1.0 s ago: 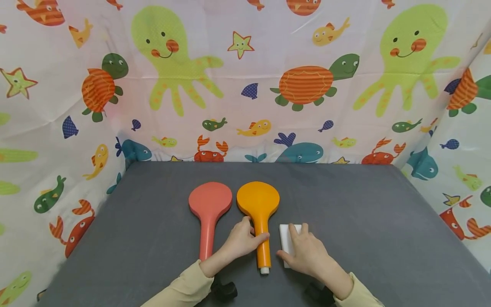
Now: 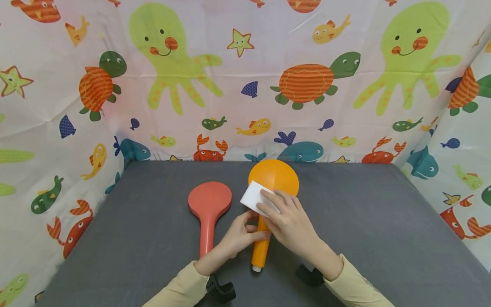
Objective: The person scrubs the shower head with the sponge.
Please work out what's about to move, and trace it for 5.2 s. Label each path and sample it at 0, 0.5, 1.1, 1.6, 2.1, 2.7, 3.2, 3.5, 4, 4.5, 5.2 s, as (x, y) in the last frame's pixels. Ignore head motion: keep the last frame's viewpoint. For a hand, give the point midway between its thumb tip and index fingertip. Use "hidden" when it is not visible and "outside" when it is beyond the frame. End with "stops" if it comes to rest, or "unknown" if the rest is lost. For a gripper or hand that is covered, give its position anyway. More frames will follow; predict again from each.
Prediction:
orange shower head: (269, 203) (274, 207) (274, 201) (276, 199) (271, 197) (267, 197) (265, 191) stops
white sponge: (260, 200) (290, 165) (274, 162) (257, 174) (298, 155) (283, 162) (254, 190) (287, 163) (261, 191) (282, 175) (272, 178)
right hand: (263, 212) (284, 174) (273, 175) (260, 185) (290, 166) (280, 175) (260, 199) (282, 177) (265, 200) (279, 187) (271, 189)

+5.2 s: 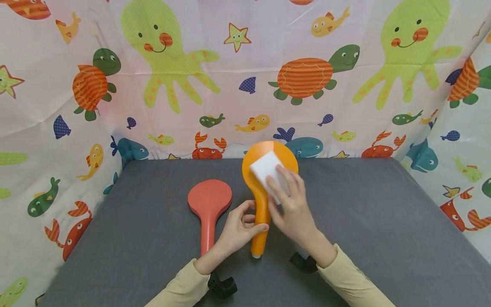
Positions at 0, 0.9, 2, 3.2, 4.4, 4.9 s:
white sponge: (272, 175) (249, 179) (293, 161) (293, 155) (299, 169) (308, 164)
right hand: (271, 187) (256, 188) (289, 177) (291, 170) (301, 173) (312, 167)

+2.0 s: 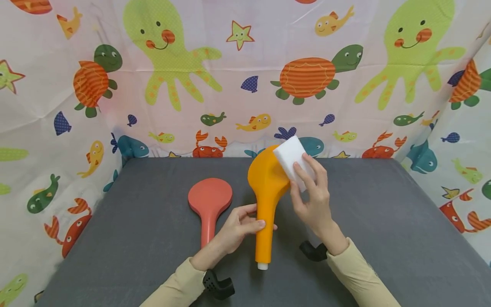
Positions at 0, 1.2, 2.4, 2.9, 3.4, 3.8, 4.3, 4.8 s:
orange shower head: (268, 194) (266, 192) (262, 182) (266, 185) (276, 192) stops
white sponge: (295, 161) (295, 155) (301, 169) (310, 164) (311, 150) (315, 156) (313, 156) (292, 163)
left hand: (271, 213) (268, 214) (265, 208) (263, 208) (263, 211) (259, 207) (258, 205) (257, 204)
right hand: (291, 177) (294, 170) (303, 173) (314, 167) (318, 155) (320, 160) (317, 160) (298, 171)

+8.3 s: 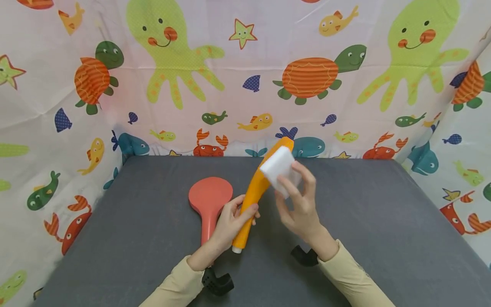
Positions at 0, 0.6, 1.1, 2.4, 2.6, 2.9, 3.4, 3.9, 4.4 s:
orange shower head: (259, 183) (272, 197) (270, 196) (262, 189) (263, 191) (260, 188) (267, 199) stops
white sponge: (281, 171) (303, 151) (279, 172) (281, 181) (302, 165) (286, 182) (290, 165) (286, 162) (271, 172)
left hand: (261, 204) (268, 206) (267, 207) (262, 203) (262, 203) (260, 203) (267, 208) stops
right hand: (280, 185) (294, 163) (279, 182) (286, 187) (297, 175) (286, 190) (288, 174) (283, 171) (274, 181)

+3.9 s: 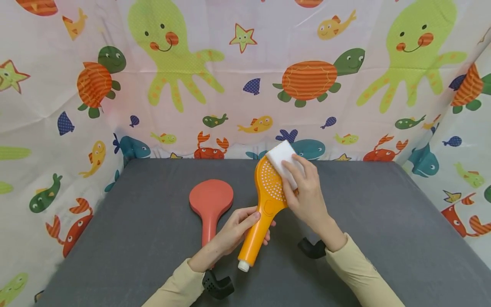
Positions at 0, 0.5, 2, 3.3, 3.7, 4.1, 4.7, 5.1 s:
orange shower head: (271, 201) (270, 200) (258, 186) (251, 180) (256, 181) (254, 182) (251, 185) (247, 184)
white sponge: (286, 164) (271, 174) (245, 223) (254, 210) (259, 201) (249, 241) (251, 225) (253, 214)
left hand: (269, 213) (268, 212) (252, 199) (253, 196) (255, 198) (257, 198) (252, 200) (253, 202)
right hand: (283, 173) (274, 183) (251, 232) (259, 225) (261, 216) (256, 249) (256, 237) (257, 228)

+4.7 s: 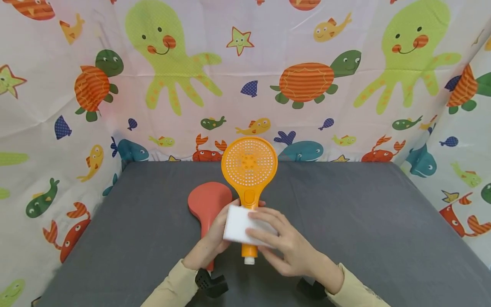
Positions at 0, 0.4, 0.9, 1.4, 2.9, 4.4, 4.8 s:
white sponge: (249, 227) (251, 216) (249, 228) (267, 185) (257, 199) (247, 216) (244, 215)
right hand: (255, 240) (256, 230) (253, 238) (268, 197) (257, 214) (250, 226) (248, 225)

